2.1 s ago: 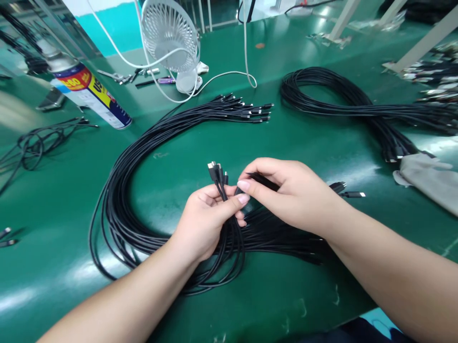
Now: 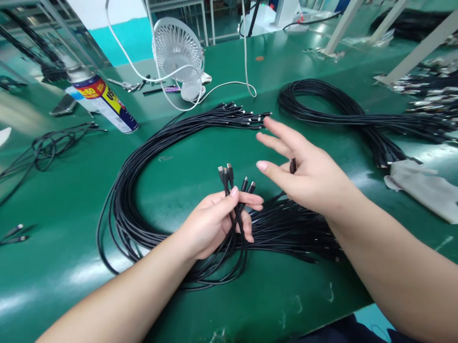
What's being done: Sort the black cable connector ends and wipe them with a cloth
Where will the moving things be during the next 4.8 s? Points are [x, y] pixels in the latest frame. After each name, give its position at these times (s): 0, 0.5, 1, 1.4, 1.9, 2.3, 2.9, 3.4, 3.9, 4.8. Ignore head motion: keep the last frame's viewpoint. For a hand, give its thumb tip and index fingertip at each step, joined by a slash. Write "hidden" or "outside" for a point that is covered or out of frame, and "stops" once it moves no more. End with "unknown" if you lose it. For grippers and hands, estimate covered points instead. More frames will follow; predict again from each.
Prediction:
thin black hand tool: [293, 168] [283, 178] [278, 173] hidden hidden hidden hidden hidden [273, 188] hidden
left hand: [244, 186]/[262, 202] [250, 192]/[259, 199] [248, 194]/[257, 199] [247, 191]/[259, 198] [251, 193]/[254, 207] [251, 192]/[251, 208] [250, 192]/[250, 209] [250, 190]/[251, 210] [249, 192]/[254, 206] [256, 199]/[235, 201]
right hand: [263, 163]/[256, 131] [245, 187]/[248, 191] [260, 169]/[258, 158] [262, 187]/[250, 188] [260, 187]/[251, 191] [262, 187]/[250, 189] [266, 189]/[247, 186] [263, 188]/[251, 191] [257, 187]/[247, 187] [259, 190]/[251, 192]

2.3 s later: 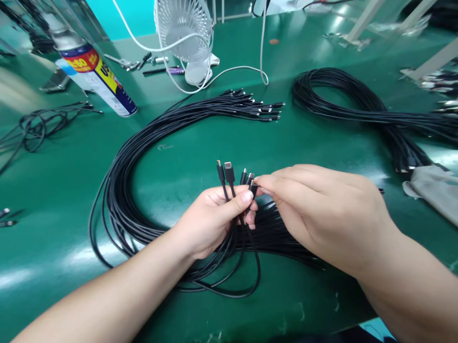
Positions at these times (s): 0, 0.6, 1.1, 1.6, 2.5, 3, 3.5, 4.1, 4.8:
thin black hand tool: hidden hidden hidden [287, 188] hidden hidden hidden hidden [277, 187]
left hand: [263, 192]/[260, 209] [261, 191]/[259, 210] [262, 189]/[261, 211] [260, 191]/[263, 207] [269, 200]/[243, 200] [270, 207]/[244, 203] [270, 210]/[243, 204] [272, 208]/[242, 204] [276, 217]/[251, 210]
right hand: [275, 187]/[260, 187] [279, 189]/[257, 184] [277, 188]/[260, 189] [269, 186]/[256, 185] [271, 190]/[260, 190] [268, 193]/[256, 190] [268, 192]/[253, 189] [274, 193]/[253, 188] [252, 190]/[255, 204]

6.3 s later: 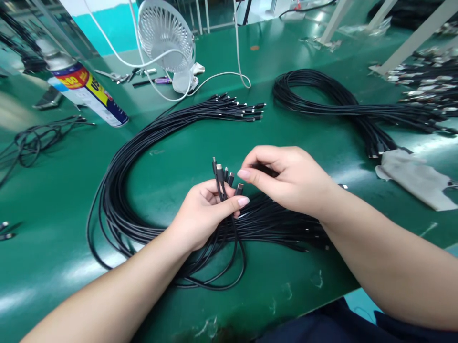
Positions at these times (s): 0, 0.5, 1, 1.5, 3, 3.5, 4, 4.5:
thin black hand tool: [268, 171] [270, 159] [268, 167] [278, 173] hidden hidden hidden hidden
left hand: [254, 205]/[237, 200] [239, 179]/[240, 198] [244, 187]/[253, 191] [235, 176]/[243, 182] [242, 184]/[246, 198] stops
right hand: [238, 177]/[247, 181] [246, 160]/[257, 171] [233, 173]/[241, 180] [245, 169]/[263, 180] [255, 181]/[249, 188] [256, 181]/[247, 185] [259, 180]/[243, 181] [262, 179]/[242, 180]

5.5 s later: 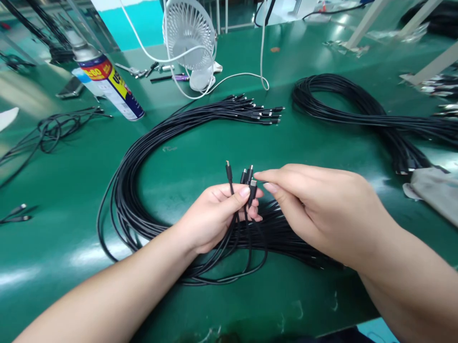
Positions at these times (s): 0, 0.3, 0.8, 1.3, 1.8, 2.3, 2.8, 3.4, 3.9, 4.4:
thin black hand tool: hidden [282, 187] [296, 178] [291, 181] [296, 178] hidden hidden hidden hidden hidden
left hand: [258, 188]/[265, 199] [265, 194]/[264, 210] [265, 197]/[263, 205] [271, 201]/[270, 206] [269, 201]/[267, 209] [261, 194]/[263, 200] [261, 195]/[262, 201] [261, 196]/[260, 206] [262, 194]/[259, 213] [262, 193]/[262, 207]
right hand: [274, 187]/[257, 184] [259, 186]/[259, 204] [270, 177]/[265, 187] [266, 183]/[258, 195] [270, 179]/[264, 189] [280, 187]/[264, 190] [275, 188]/[258, 184] [274, 187]/[259, 184] stops

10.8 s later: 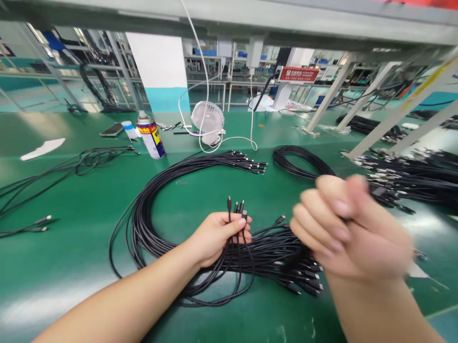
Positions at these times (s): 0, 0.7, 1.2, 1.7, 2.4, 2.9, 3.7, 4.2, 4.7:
thin black hand tool: hidden [264, 208] hidden hidden hidden hidden hidden hidden [273, 215]
right hand: [321, 221]/[297, 226] [263, 196]/[256, 198] [260, 213]/[251, 214] [261, 214]/[248, 213] [263, 214]/[248, 213] [260, 214]/[248, 213] [259, 214]/[248, 213] [260, 214]/[248, 213] [260, 212]/[250, 207]

